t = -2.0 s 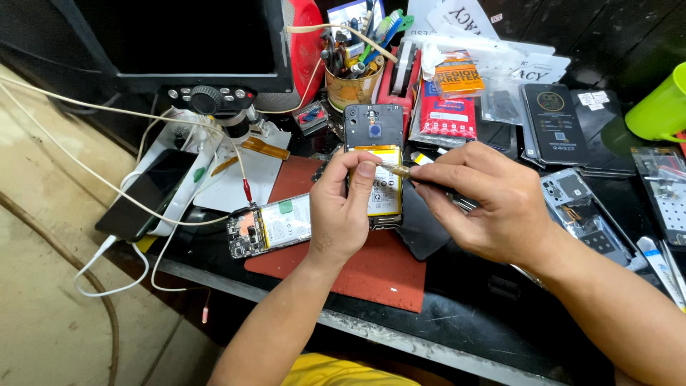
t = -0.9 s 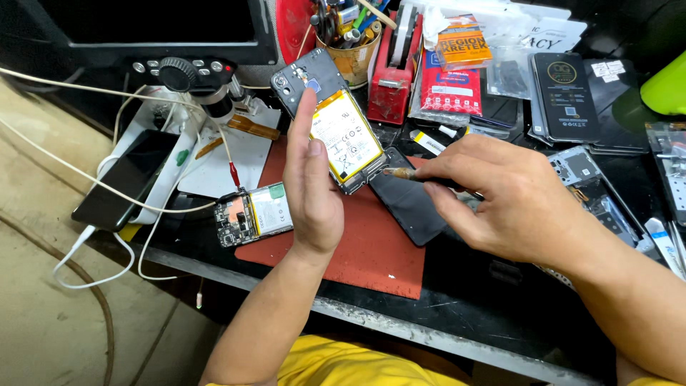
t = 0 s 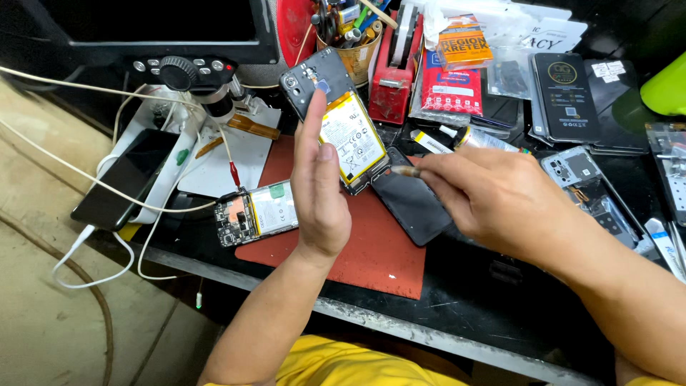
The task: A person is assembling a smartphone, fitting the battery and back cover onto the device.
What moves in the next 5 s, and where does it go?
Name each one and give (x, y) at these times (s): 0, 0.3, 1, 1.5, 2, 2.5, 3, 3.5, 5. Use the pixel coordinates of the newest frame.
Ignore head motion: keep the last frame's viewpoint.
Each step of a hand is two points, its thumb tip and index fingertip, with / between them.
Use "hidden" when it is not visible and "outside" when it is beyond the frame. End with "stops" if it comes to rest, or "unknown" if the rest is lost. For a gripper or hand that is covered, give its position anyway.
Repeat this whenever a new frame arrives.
smartphone with yellow-edged battery and fingerprint sensor: (338, 121) (339, 121) (341, 119) (351, 122) (367, 141) (368, 151) (398, 177) (405, 188) (400, 194)
precision screwdriver: (418, 173) (418, 174) (410, 178) (421, 189) (503, 205) (487, 234) (490, 231) (483, 232) (508, 214)
left hand: (324, 148)/(317, 98) (327, 151)/(318, 98) (319, 156)/(317, 101) (330, 160)/(319, 101) (355, 160)/(344, 101) (362, 153)/(336, 100) (372, 140)/(380, 124) (382, 158)/(385, 170) (157, 131)/(163, 123)
right hand: (427, 178)/(414, 166) (429, 182)/(413, 155) (414, 177)/(405, 153) (414, 200)/(411, 171) (506, 223)/(503, 204) (488, 240)/(480, 224) (480, 237)/(474, 217) (474, 237)/(468, 214) (496, 214)/(498, 194)

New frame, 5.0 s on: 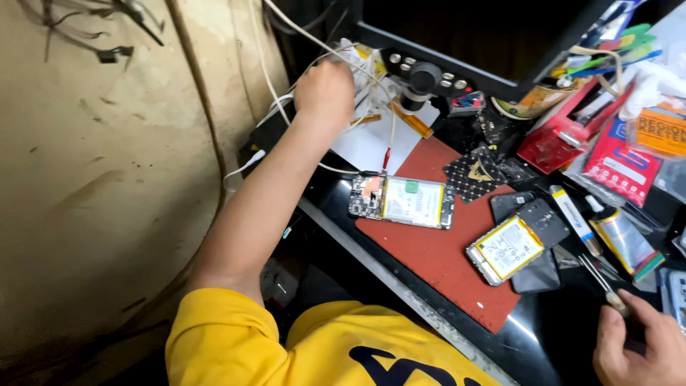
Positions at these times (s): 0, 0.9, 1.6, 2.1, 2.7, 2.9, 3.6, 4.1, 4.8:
precision screwdriver: (624, 311) (619, 314) (613, 311) (594, 311) (607, 312) (627, 312) (622, 305) (610, 287) (600, 268)
small clear plastic bag of parts: hidden hidden (346, 97) (382, 162) (516, 230) (556, 239) (576, 243) (573, 239) (568, 239)
left hand: (334, 91)/(338, 84) (335, 78)/(338, 57) (332, 79)/(328, 79) (382, 162)/(388, 154) (517, 219)/(525, 214) (549, 226)/(560, 221) (566, 225)/(579, 224) (566, 225)/(582, 218) (566, 239)/(579, 223)
right hand: (611, 305)/(622, 289) (609, 305)/(619, 292) (601, 304)/(610, 290) (584, 307)/(583, 295) (564, 284)/(572, 266) (582, 277)/(594, 256) (595, 265)/(595, 252) (577, 260)/(588, 244) (566, 244)/(575, 228)

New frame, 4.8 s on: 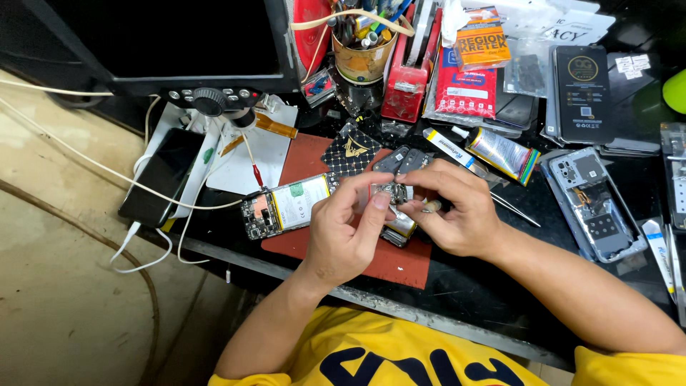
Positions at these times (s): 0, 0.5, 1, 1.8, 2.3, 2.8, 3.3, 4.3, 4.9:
precision screwdriver: (432, 206) (439, 207) (444, 203) (446, 229) (437, 238) (411, 174) (341, 157) (372, 240) (476, 200)
small clear plastic bag of parts: (392, 193) (394, 195) (395, 195) (386, 201) (385, 198) (369, 172) (319, 160) (325, 162) (325, 162)
left hand: (382, 197)/(391, 176) (381, 206)/(392, 179) (382, 202)/(390, 181) (385, 208)/(388, 196) (378, 209)/(385, 205) (300, 214)/(305, 212) (277, 233)/(285, 229) (326, 225)/(337, 226) (412, 220)/(382, 182)
right hand: (399, 196)/(399, 179) (404, 200)/(400, 182) (408, 195)/(403, 183) (408, 206)/(399, 197) (402, 207)/(393, 202) (390, 166)/(386, 157) (336, 167)/(329, 146) (378, 244)/(368, 239) (467, 196)/(467, 189)

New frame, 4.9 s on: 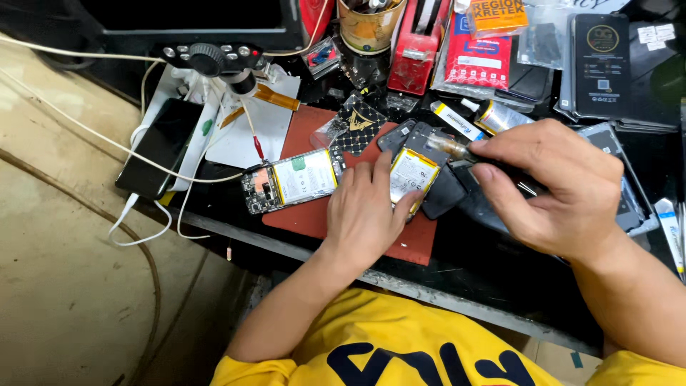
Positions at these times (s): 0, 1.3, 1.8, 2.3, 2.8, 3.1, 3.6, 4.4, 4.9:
smartphone with yellow-edged battery and fingerprint sensor: (416, 170) (337, 119) (344, 120) (356, 122) (358, 122) (359, 121) (364, 125) (422, 146) (417, 158)
precision screwdriver: (488, 163) (440, 181) (431, 180) (427, 177) (424, 177) (426, 179) (423, 179) (538, 128) (519, 121)
left hand: (417, 192)/(387, 152) (354, 159)/(335, 136) (364, 165)/(342, 147) (373, 170)/(350, 146) (374, 170)/(350, 139) (374, 171)/(350, 142) (376, 173)/(353, 139) (401, 186)/(403, 150) (398, 166)/(389, 156)
right hand: (477, 158)/(478, 151) (442, 187)/(439, 179) (427, 187)/(426, 177) (426, 189)/(421, 157) (431, 186)/(418, 158) (427, 189)/(416, 156) (426, 186)/(419, 154) (520, 123)/(511, 105) (512, 116)/(504, 99)

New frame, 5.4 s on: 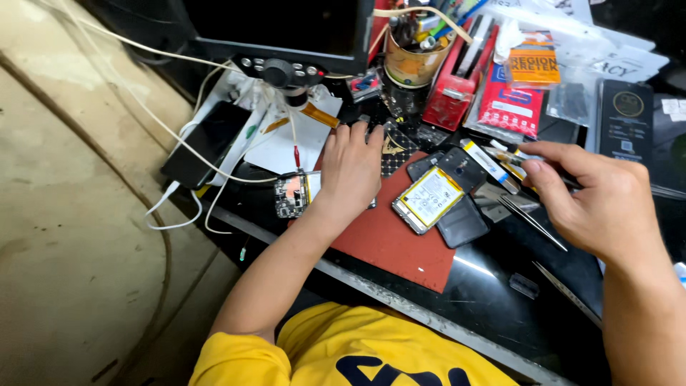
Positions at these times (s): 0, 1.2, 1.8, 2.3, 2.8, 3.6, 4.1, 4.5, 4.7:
smartphone with yellow-edged battery and fingerprint sensor: (438, 190) (438, 190) (456, 195) (456, 189) (399, 188) (422, 195) (456, 192) (468, 200) (468, 201)
precision screwdriver: (541, 167) (513, 188) (546, 213) (559, 221) hidden hidden (592, 248) stops
black phone back cover: (458, 217) (458, 217) (458, 217) (458, 217) (449, 195) (506, 167) (479, 195) (466, 199) (467, 200)
small clear plastic bag of parts: (361, 122) (245, 74) hidden hidden hidden hidden hidden hidden hidden
left hand: (372, 158)/(377, 126) (230, 81)/(232, 82) (430, 209)/(423, 185) (456, 217)/(437, 172) (403, 207)/(405, 177) (390, 196)/(417, 177) (463, 213)/(431, 163) (477, 224)/(439, 167) (480, 225)/(441, 167)
right hand: (534, 163)/(528, 149) (504, 185)/(498, 169) (523, 216)/(528, 199) (515, 227)/(520, 219) (474, 235)/(485, 194) (549, 211)/(533, 171) (513, 238)/(508, 186) (492, 256)/(484, 210) (493, 258)/(486, 212)

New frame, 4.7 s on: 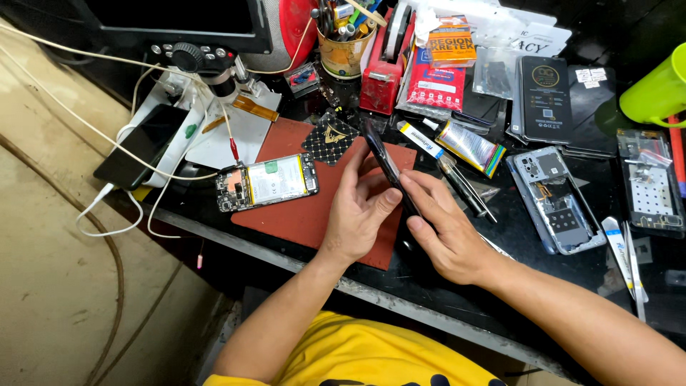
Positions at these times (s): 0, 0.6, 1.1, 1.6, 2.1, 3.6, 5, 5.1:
smartphone with yellow-edged battery and fingerprint sensor: (387, 172) (393, 165) (389, 166) (381, 193) (366, 214) (384, 198) (361, 205) (366, 196)
black phone back cover: (396, 176) (397, 164) (395, 162) (392, 163) (372, 184) (389, 191) (364, 201) (371, 184)
left hand: (399, 193)/(364, 144) (411, 181)/(363, 137) (415, 190)/(360, 140) (405, 213)/(355, 161) (337, 194)/(344, 167) (367, 208)/(376, 189) (345, 214)/(353, 195) (336, 207)/(345, 178)
right hand: (413, 223)/(401, 178) (413, 218)/(417, 175) (407, 219)/(407, 185) (400, 188)/(408, 147) (392, 190)/(377, 171) (386, 201)/(382, 173) (383, 208)/(377, 197) (389, 199)/(379, 186)

